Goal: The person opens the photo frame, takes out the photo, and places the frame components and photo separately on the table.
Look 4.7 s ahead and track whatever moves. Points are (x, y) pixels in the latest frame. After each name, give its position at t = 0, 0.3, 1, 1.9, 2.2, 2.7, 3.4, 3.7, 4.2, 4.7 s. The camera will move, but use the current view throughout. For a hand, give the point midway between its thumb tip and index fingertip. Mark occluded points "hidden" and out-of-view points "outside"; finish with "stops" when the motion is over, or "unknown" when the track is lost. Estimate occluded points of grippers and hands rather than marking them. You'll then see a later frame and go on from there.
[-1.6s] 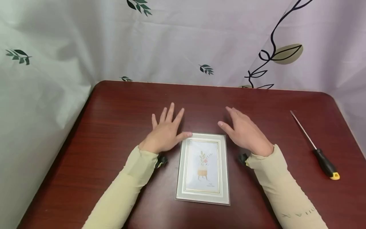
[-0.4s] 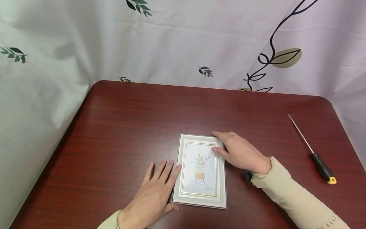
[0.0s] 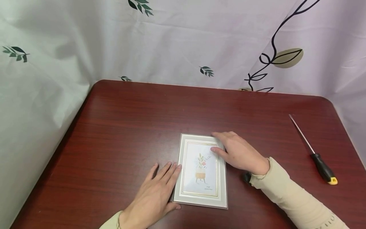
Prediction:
white photo frame: (201, 170) (201, 169) (201, 159) (203, 148) (205, 143) (205, 138) (204, 134) (204, 133) (201, 130) (203, 128)
left hand: (178, 190) (177, 188) (179, 177) (181, 166) (182, 161) (182, 154) (179, 148) (180, 148) (180, 146) (186, 147)
right hand: (211, 142) (210, 141) (210, 133) (213, 120) (214, 115) (218, 110) (220, 109) (219, 109) (218, 107) (217, 107)

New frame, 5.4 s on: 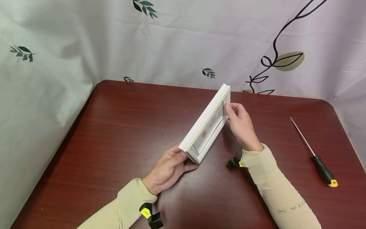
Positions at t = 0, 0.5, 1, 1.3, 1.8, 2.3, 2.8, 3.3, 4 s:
white photo frame: (208, 125) (212, 126) (217, 126) (215, 129) (212, 131) (211, 134) (211, 134) (211, 133) (211, 128)
left hand: (188, 146) (190, 148) (197, 153) (196, 153) (193, 149) (196, 152) (196, 153) (193, 152) (187, 147)
right hand: (226, 104) (231, 102) (232, 99) (234, 99) (234, 99) (231, 99) (228, 106) stops

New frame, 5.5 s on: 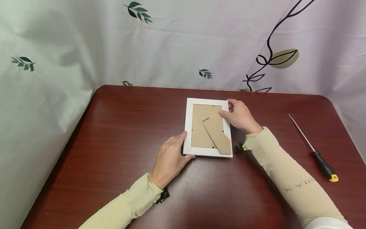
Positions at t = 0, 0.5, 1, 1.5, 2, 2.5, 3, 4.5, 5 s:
left hand: (188, 145) (189, 142) (188, 141) (189, 144) (189, 136) (191, 125) stops
right hand: (221, 107) (222, 105) (219, 105) (219, 105) (229, 103) (268, 118) (298, 131) (320, 149) unknown

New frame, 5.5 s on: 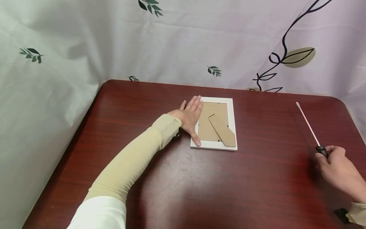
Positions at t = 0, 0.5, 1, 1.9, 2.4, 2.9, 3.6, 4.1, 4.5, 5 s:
screwdriver with black and yellow handle: (320, 147) (299, 137) (276, 136) (246, 136) (244, 136) (242, 137) (241, 137) stops
right hand: (327, 152) (298, 142) (273, 141) (246, 138) (243, 139) (242, 144) (242, 146) (241, 145) stops

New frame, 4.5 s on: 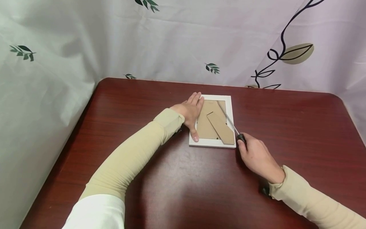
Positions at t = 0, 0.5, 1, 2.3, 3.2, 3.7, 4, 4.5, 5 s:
screwdriver with black and yellow handle: (239, 134) (239, 133) (238, 134) (236, 144) (234, 148) (234, 148) (235, 147) (237, 142) (238, 137)
left hand: (199, 118) (199, 118) (199, 118) (199, 112) (201, 111) (201, 110) (201, 111) (199, 111) (198, 112)
right hand: (239, 143) (239, 141) (238, 142) (233, 147) (231, 151) (232, 151) (233, 151) (235, 145) (237, 140)

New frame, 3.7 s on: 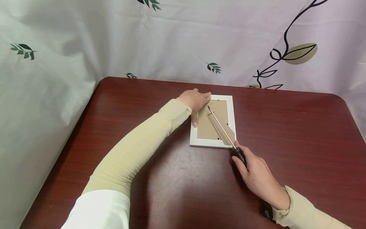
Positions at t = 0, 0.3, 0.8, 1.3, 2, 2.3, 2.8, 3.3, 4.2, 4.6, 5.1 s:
screwdriver with black and yellow handle: (236, 149) (237, 148) (239, 142) (239, 137) (242, 131) (243, 126) (242, 120) (241, 116) (239, 106) (238, 104) (235, 101)
left hand: (202, 110) (202, 111) (200, 111) (199, 112) (198, 111) (198, 113) (198, 117) (199, 117) (204, 124) (208, 126) (211, 131)
right hand: (233, 152) (235, 151) (236, 146) (239, 140) (240, 133) (242, 128) (243, 123) (243, 118) (240, 108) (238, 106) (235, 104)

